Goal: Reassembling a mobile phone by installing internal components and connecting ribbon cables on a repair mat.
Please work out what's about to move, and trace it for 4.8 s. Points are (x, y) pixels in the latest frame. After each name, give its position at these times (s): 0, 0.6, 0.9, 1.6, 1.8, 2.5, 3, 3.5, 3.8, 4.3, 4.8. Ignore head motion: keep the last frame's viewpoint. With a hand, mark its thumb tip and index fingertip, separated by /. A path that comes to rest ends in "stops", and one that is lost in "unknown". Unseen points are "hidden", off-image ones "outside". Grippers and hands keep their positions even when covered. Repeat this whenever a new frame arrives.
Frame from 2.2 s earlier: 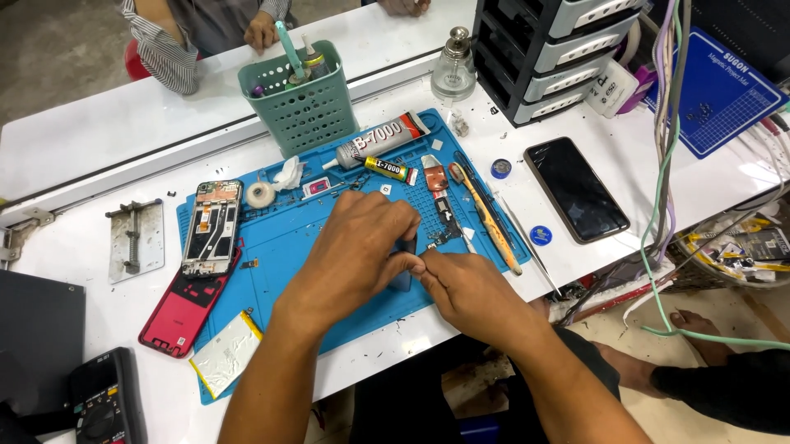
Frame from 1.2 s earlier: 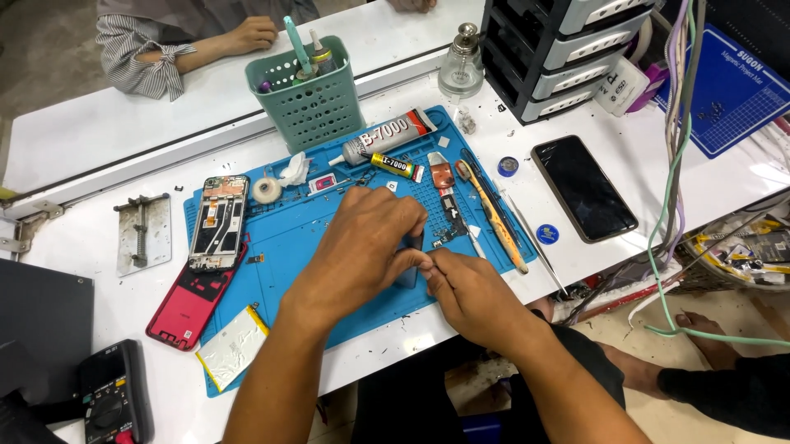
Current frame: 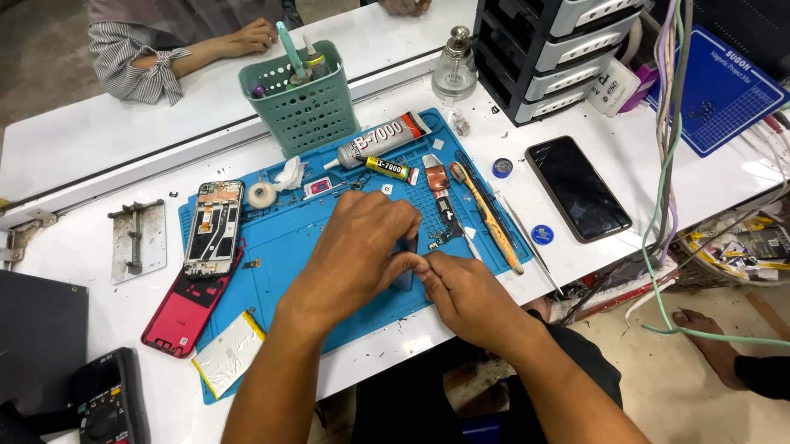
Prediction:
right hand: (420, 267)/(417, 281) (420, 268)/(419, 282) (418, 268)/(417, 284) (422, 268)/(420, 286) (424, 268)/(424, 286) (424, 266)/(432, 281) (418, 271)/(426, 282) (433, 277)/(434, 289) (437, 276)/(427, 280) stops

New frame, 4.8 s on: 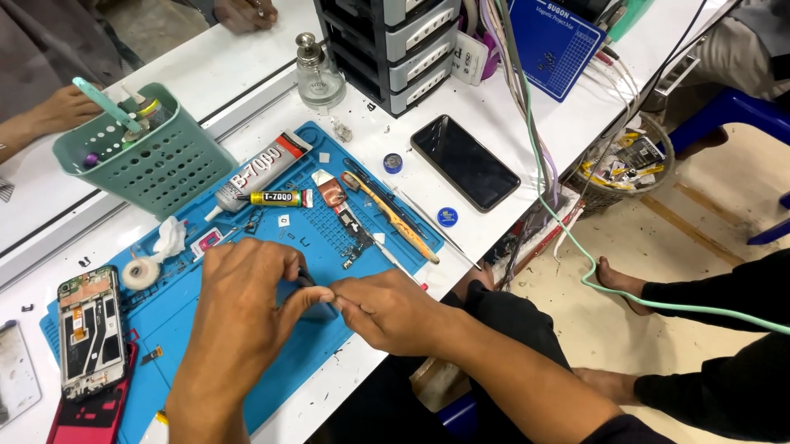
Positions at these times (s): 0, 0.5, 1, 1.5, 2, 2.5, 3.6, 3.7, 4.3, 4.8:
dark blue smartphone with black screen: (302, 282) (303, 282) (301, 282) (303, 283) (304, 284) (292, 284) (292, 293) stops
thin blue patterned pry card: hidden hidden (339, 303) (350, 301) (344, 289) (330, 272) (308, 281) (308, 281) hidden hidden
left hand: (326, 289)/(295, 282) (329, 291)/(296, 281) (328, 289)/(294, 281) (330, 293)/(293, 284) (329, 289)/(294, 283) (328, 293)/(284, 279) (307, 311)/(282, 286) (295, 310)/(281, 289) (311, 307)/(278, 291) (302, 310)/(279, 294)
right hand: (338, 303)/(330, 308) (338, 303)/(329, 309) (344, 304)/(330, 308) (342, 307)/(325, 301) (342, 301)/(328, 302) (324, 284)/(318, 274) (315, 285)/(330, 298) (317, 288)/(329, 300) (325, 304)/(338, 316) (328, 305)/(344, 316)

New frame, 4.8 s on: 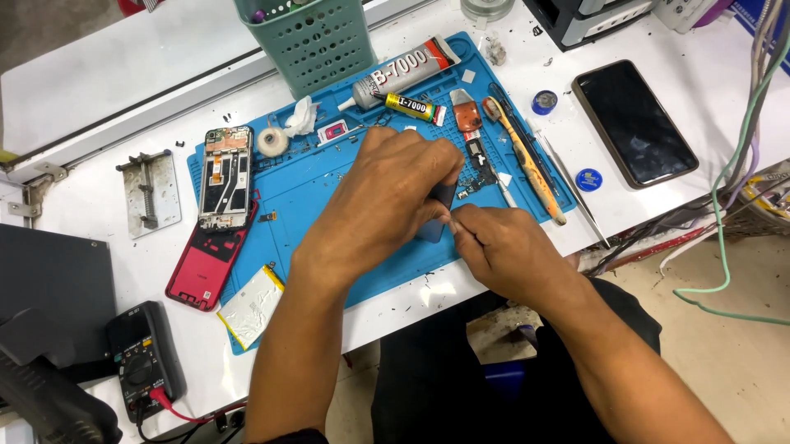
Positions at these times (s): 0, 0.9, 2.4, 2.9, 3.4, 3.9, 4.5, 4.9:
left hand: (438, 220)/(436, 194) (435, 215)/(437, 195) (446, 214)/(444, 187) (446, 214)/(444, 189) (449, 216)/(443, 188) (451, 216)/(442, 193) (483, 208)/(445, 195) (475, 172)/(440, 201)
right hand: (456, 226)/(467, 243) (451, 238)/(460, 250) (450, 237)/(454, 246) (449, 237)/(454, 249) (452, 237)/(455, 246) (451, 239)/(455, 244) (450, 242)/(450, 242) (447, 242)/(448, 239)

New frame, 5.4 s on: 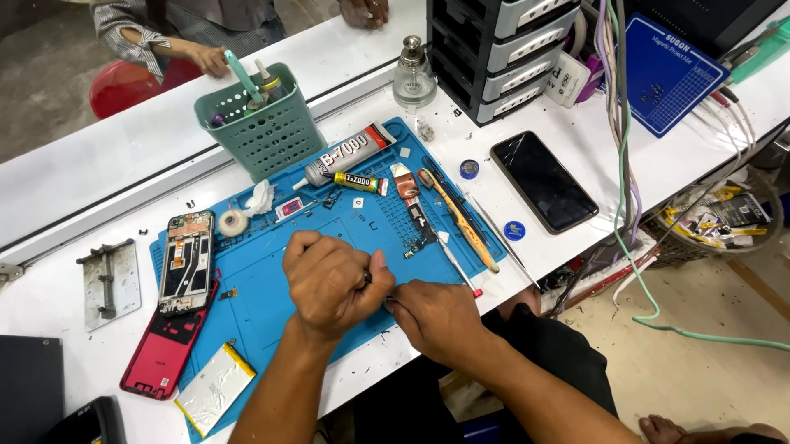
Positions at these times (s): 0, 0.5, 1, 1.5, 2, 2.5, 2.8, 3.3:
dark blue smartphone with black screen: (369, 281) (365, 288) (343, 284) (324, 292) (319, 311) (305, 319) (317, 320) (321, 313)
thin blue patterned pry card: hidden (399, 305) (396, 325) (346, 401) (279, 408) (237, 407) (270, 404) (294, 387)
left hand: (376, 248)/(359, 285) (360, 248)/(337, 286) (320, 235)/(302, 260) (288, 243)/(267, 251) (278, 244)/(267, 253) (278, 247)/(269, 254) (296, 244)/(283, 251) (291, 233)/(278, 247)
right hand: (391, 301)/(400, 308) (402, 305)/(404, 306) (402, 327)/(391, 319) (336, 404)/(331, 372) outside/(304, 418) (318, 421)/(310, 347) (315, 420)/(321, 322) (333, 425)/(331, 335)

